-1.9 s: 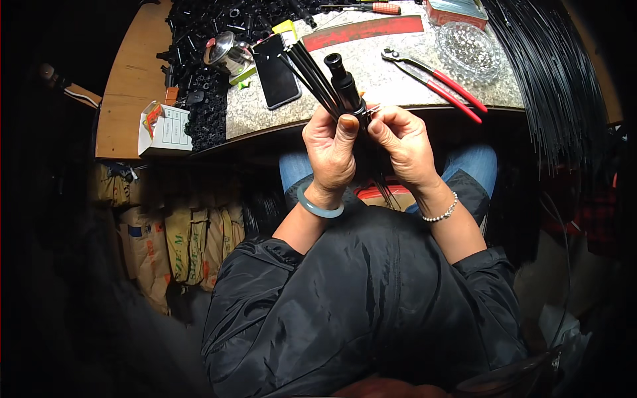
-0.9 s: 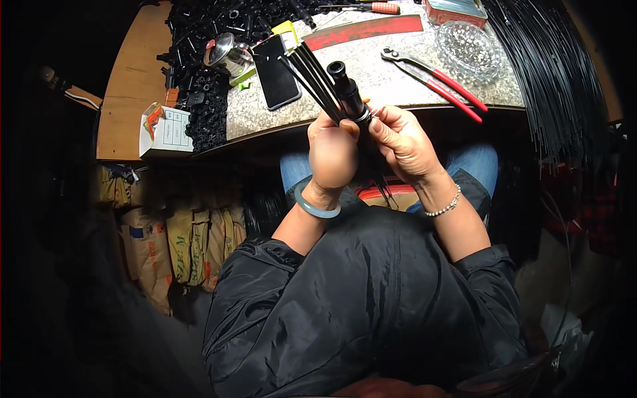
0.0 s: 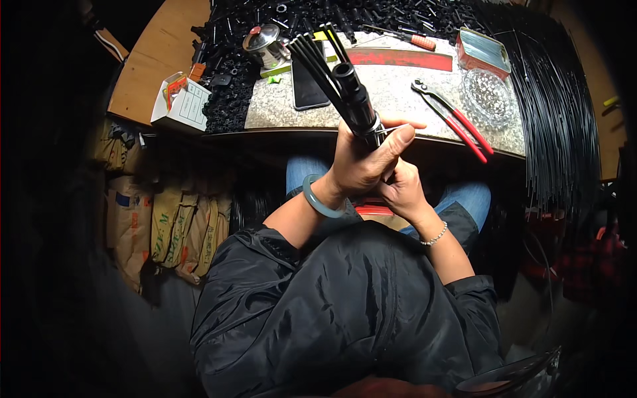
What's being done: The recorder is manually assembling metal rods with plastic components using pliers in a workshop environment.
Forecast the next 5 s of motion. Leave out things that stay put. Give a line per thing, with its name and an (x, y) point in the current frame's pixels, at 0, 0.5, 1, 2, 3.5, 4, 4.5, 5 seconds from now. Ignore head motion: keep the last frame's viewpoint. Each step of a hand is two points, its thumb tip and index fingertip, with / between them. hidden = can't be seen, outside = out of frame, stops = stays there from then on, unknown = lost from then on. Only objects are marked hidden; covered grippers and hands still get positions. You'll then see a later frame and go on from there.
bundle of black metal rods with plastic hub: (369, 129) (375, 143) (366, 139) (354, 123) (362, 143) (373, 147) (357, 126) (363, 128)
red-handled pliers: (452, 115) (452, 115) (452, 115) (436, 162) (418, 185) (439, 185) (450, 168) (447, 155)
left hand: (409, 135)/(415, 122) (409, 148)/(414, 126) (394, 135)/(405, 112) (382, 118)/(392, 102) (389, 145)/(407, 123) (385, 151)/(411, 129) (391, 114)/(399, 95) (393, 120)/(402, 107)
right hand: (369, 180)/(376, 160) (392, 158)/(407, 139) (412, 149)/(414, 155) (459, 191)/(467, 171) (440, 216)/(427, 177) (454, 210)/(468, 217) (461, 200)/(466, 186) (465, 184)/(471, 170)

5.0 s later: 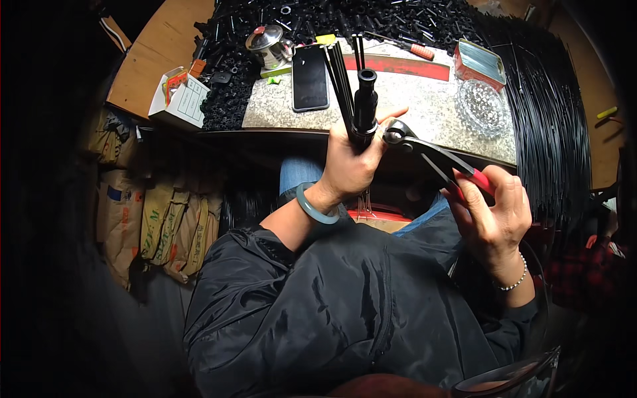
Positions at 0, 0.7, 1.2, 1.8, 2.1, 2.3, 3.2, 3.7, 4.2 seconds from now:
bundle of black metal rods with plastic hub: (362, 131) (370, 150) (366, 146) (372, 148) (377, 150) (378, 148) (363, 137) (370, 147) (371, 148)
red-handled pliers: (442, 161) (422, 196) (428, 180) (423, 181) (425, 183) (441, 175) (484, 99) (498, 96) (513, 89)
left hand: (391, 125)/(400, 113) (398, 148)/(411, 136) (393, 147)/(406, 138) (400, 143)/(407, 147) (399, 149)/(406, 152) (406, 141)/(412, 138) (398, 132)/(412, 118) (406, 138)/(416, 125) (406, 142)/(418, 133)
right hand: (458, 189)/(465, 175) (425, 243)/(435, 198) (440, 211)/(445, 177) (434, 212)/(426, 173) (431, 208)/(423, 218) (431, 197)/(435, 202) (502, 117)/(499, 109) (495, 109)/(496, 110) (494, 100)/(491, 105)

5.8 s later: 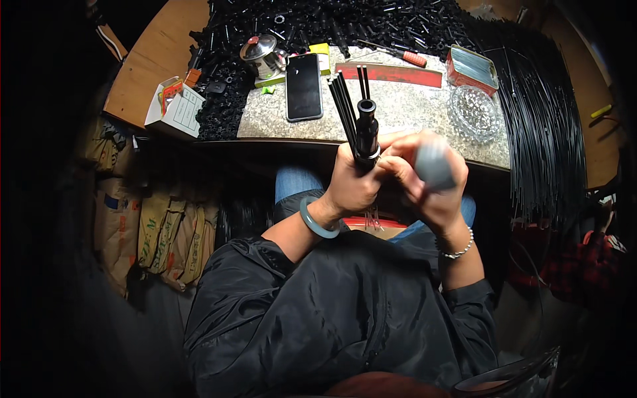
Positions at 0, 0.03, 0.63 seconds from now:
bundle of black metal rods with plastic hub: (366, 156) (364, 155) (351, 145)
red-handled pliers: (435, 171) (437, 145) (407, 191)
left hand: (397, 157)/(407, 140) (397, 154)/(407, 138) (382, 139)/(396, 137)
right hand: (388, 162)/(394, 144) (389, 160)/(395, 139) (416, 227)/(411, 208)

